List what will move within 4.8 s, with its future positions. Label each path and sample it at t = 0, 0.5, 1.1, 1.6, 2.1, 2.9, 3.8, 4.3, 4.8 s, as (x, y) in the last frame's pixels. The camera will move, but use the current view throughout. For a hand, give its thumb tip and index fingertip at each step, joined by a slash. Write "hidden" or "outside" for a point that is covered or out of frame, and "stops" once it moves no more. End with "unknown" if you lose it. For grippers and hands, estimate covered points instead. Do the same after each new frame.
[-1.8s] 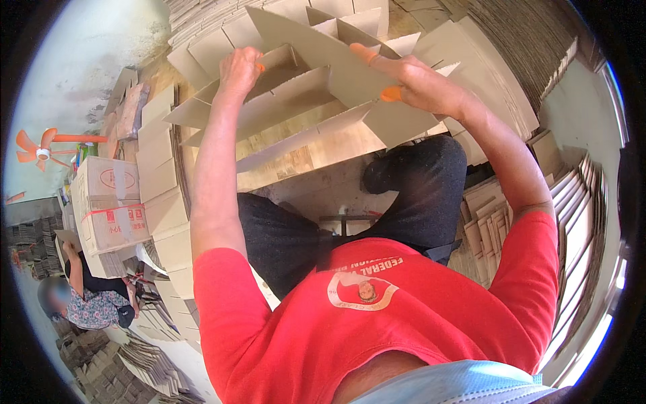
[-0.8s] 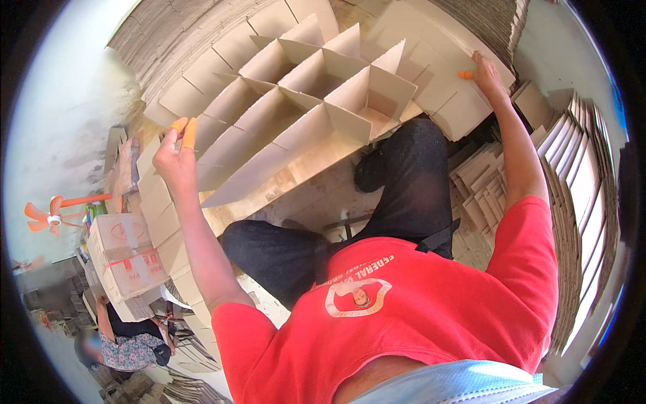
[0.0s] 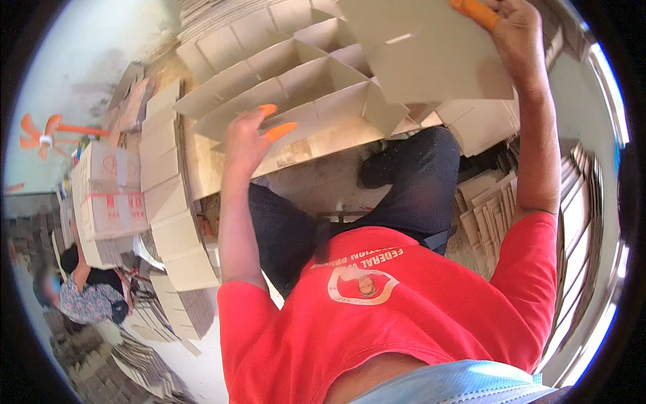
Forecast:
cardboard divider grid: (298, 86) (262, 104) (258, 100) (271, 91) (293, 88) (320, 86) (333, 85) (333, 85) (243, 129)
short slotted cardboard sheet: (424, 45) (302, 72) (291, 72) (276, 78) (276, 77) (291, 94) (299, 97) stops
short slotted cardboard sheet: (479, 121) (479, 121) (479, 121) (479, 121) (479, 121) (479, 121) (473, 79) (360, 66) (177, 182)
left hand: (287, 125)/(273, 110) (284, 123)/(283, 118) (285, 119)/(284, 116) (288, 114)/(283, 112) (233, 70)/(229, 65) (234, 84)/(234, 73) (220, 122)/(208, 110) (252, 162)/(233, 144) (257, 159)/(253, 152)
right hand: (458, 2)/outside (335, 35)/(313, 13) (313, 41)/(302, 20) (317, 84)/(295, 58) (329, 93)/(302, 62) (329, 106)/(318, 98) (499, 77)/(512, 75) (403, 19)/outside (281, 69)/(252, 43)

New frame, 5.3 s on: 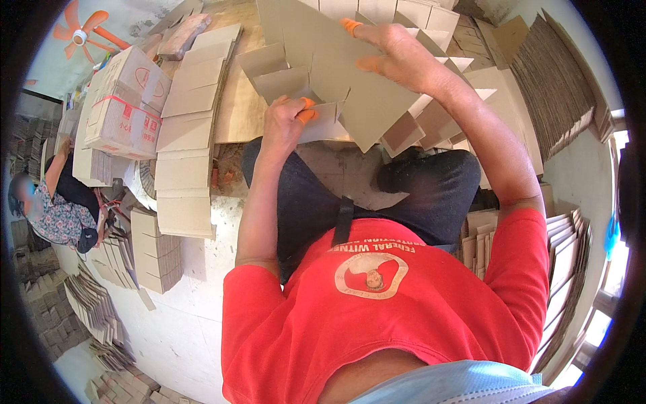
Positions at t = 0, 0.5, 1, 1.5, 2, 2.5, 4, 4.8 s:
cardboard divider grid: (303, 89) (336, 89) (350, 82) (337, 95) (288, 64) (185, 126) (186, 118) (186, 118)
short slotted cardboard sheet: (338, 66) (323, 68) (319, 79) hidden hidden hidden hidden hidden
left hand: (310, 114)/(311, 107) (312, 109)/(312, 104) (320, 113)/(312, 89) (313, 80)/(317, 49) (250, 107)/(253, 87) (215, 146)/(201, 139) outside outside
right hand: (363, 60)/(349, 31) (344, 71)/(330, 48) (355, 52)/(367, 35) (383, 99)/(383, 81) (389, 58)/(376, 36) (374, 142)/(373, 131) outside (494, 9)/(487, 3)

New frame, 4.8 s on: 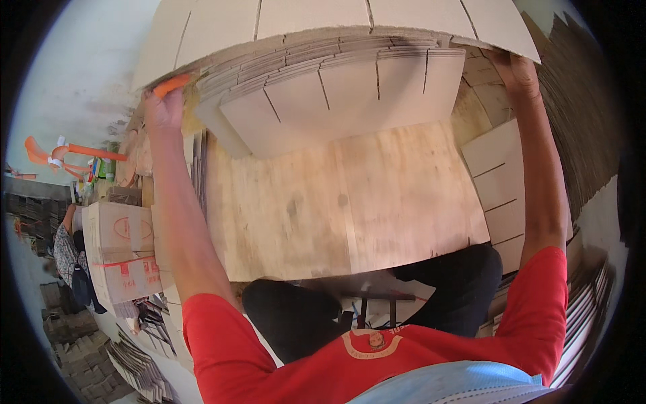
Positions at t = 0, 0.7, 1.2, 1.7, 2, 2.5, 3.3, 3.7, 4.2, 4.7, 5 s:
bundle of long slotted cardboard strips: (333, 20) (369, 238) (419, 217) stops
short slotted cardboard sheet: (502, 192) (502, 192) (502, 192) (502, 192) (527, 200) (527, 199) (541, 201) (535, 202) (510, 197) (501, 203) (481, 182)
long slotted cardboard strip: hidden hidden (355, 132) (355, 132) (355, 132) (355, 132) (361, 133) (351, 154) (357, 208) (363, 266) (387, 288)
left hand: (173, 84)/(160, 67) (202, 235)/(201, 219) (304, 179)/(288, 166) (389, 129)/(389, 104) (424, 167)/(438, 135) (390, 151)/(410, 142) (398, 86)/(396, 80) (407, 126)/(407, 121) (437, 185)/(440, 184) (448, 222)/(451, 224) (463, 252)/(463, 254)
right hand: (510, 32)/(496, 22) (531, 171)/(514, 153) (503, 187)/(510, 178) (529, 221)/(549, 205) (536, 225)/(549, 221) (551, 233)/(556, 229) (546, 222)/(560, 210) (541, 218)/(568, 197) (516, 224)/(539, 197) (507, 233)/(528, 205) (485, 243)/(501, 208)

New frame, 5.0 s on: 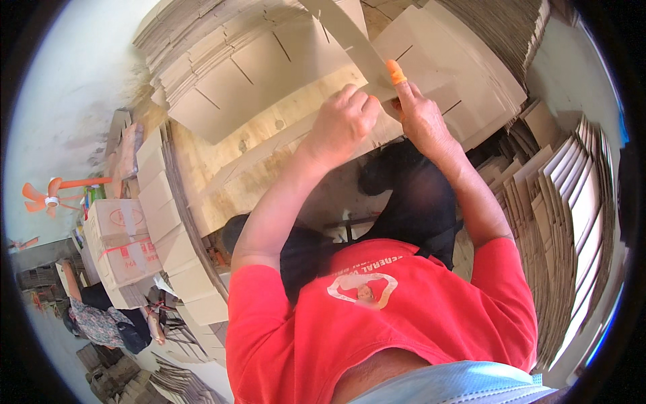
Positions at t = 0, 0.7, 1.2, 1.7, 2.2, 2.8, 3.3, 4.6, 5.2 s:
short slotted cardboard sheet: (358, 50) (374, 42) (374, 45) (373, 44) (382, 50) (383, 51) (371, 39) (364, 61) (365, 65)
long slotted cardboard strip: (293, 146) (336, 153) (331, 157) (330, 159) (338, 167) (344, 180) (340, 175) (338, 178) (339, 183)
long slotted cardboard strip: (262, 76) (262, 76) (262, 68) (261, 87) (267, 100) (328, 144) (317, 124) (314, 138) (314, 145)
long slotted cardboard strip: hidden hidden hidden hidden (255, 68) (255, 68) (257, 75) (259, 108) (259, 111)
left hand: (371, 111)/(369, 110) (294, 38)/(286, 23) (291, 35)/(283, 20) (297, 42)/(300, 41) (324, 66)/(329, 67) (335, 55)/(307, 39) (294, 34)/(288, 20) (312, 64)/(311, 58) (311, 66)/(309, 60)
right hand: (403, 107)/(394, 66) (422, 133)/(422, 88) (421, 144)/(422, 100) (424, 140)/(421, 102) (423, 144)/(423, 102) (421, 149)/(421, 109) (421, 145)/(415, 104) (424, 154)/(413, 113) (423, 156)/(412, 115)

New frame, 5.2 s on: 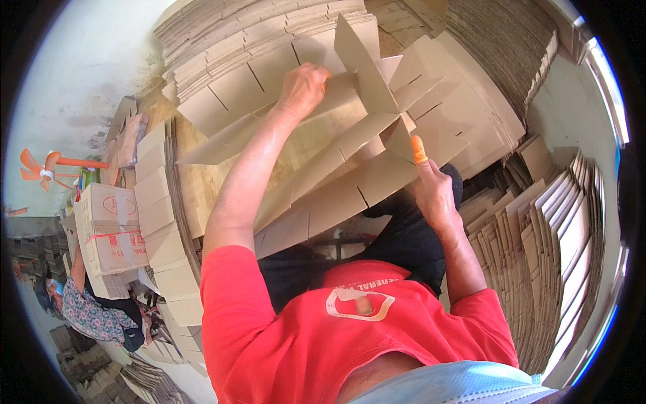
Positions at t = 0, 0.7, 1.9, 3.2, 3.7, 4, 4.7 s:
short slotted cardboard sheet: (376, 89) (374, 108) (384, 116) (423, 154) (380, 127) stops
long slotted cardboard strip: (338, 200) (328, 198) (308, 175) (296, 201) (278, 216) (320, 192) (327, 187)
long slotted cardboard strip: (323, 160) (323, 165) (270, 195) stops
long slotted cardboard strip: (268, 121) (272, 123) (247, 140) stops
short slotted cardboard sheet: (464, 96) (464, 96) (464, 96) (523, 113) (489, 127) (402, 142) (360, 141)
left hand: (323, 84)/(322, 78) (323, 94)/(321, 95) (265, 193)/(258, 195) (433, 134)/(413, 119) (384, 157)/(366, 126) (320, 189)/(311, 180) (325, 180)/(321, 176)
right hand: (421, 182)/(415, 141) (420, 177)/(408, 137) (452, 119)/(469, 86) (559, 117)/(580, 75) (543, 135)/(563, 95) (478, 143)/(490, 94) (444, 141)/(435, 91)

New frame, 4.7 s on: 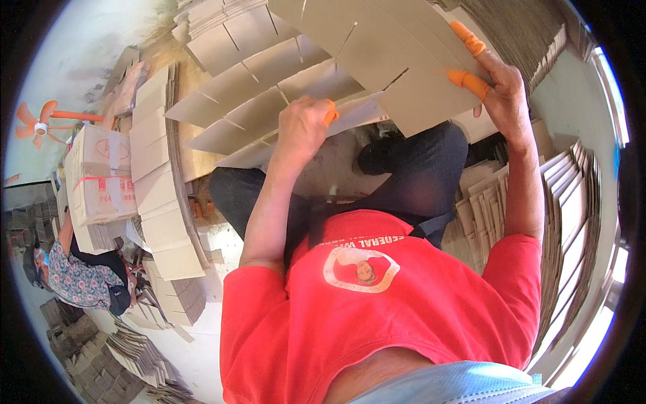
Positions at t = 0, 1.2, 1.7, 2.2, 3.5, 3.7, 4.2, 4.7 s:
long slotted cardboard strip: (338, 116) (329, 111) (331, 114) (331, 114) (329, 110) (328, 109) (324, 114) (293, 124)
long slotted cardboard strip: (268, 109) (268, 109) (260, 90) (261, 95) (292, 84) stops
short slotted cardboard sheet: (384, 56) (343, 53) (341, 53) (342, 55) (354, 79) stops
short slotted cardboard sheet: (474, 121) (474, 121) (474, 121) (474, 121) (474, 121) (467, 69) (503, 33) (260, 84)
left hand: (335, 114)/(331, 110) (327, 100)/(325, 98) (327, 102)/(322, 97) (324, 99)/(317, 92) (291, 119)/(280, 112) (291, 119)/(279, 110) (278, 128)/(267, 108) (279, 125)/(273, 116)
right hand: (458, 78)/(452, 31) (407, 83)/(384, 33) (409, 94)/(388, 51) (412, 103)/(392, 61) (480, 92)/(498, 79) (477, 100)/(498, 84) (523, 54)/(541, 45) (394, 51)/outside

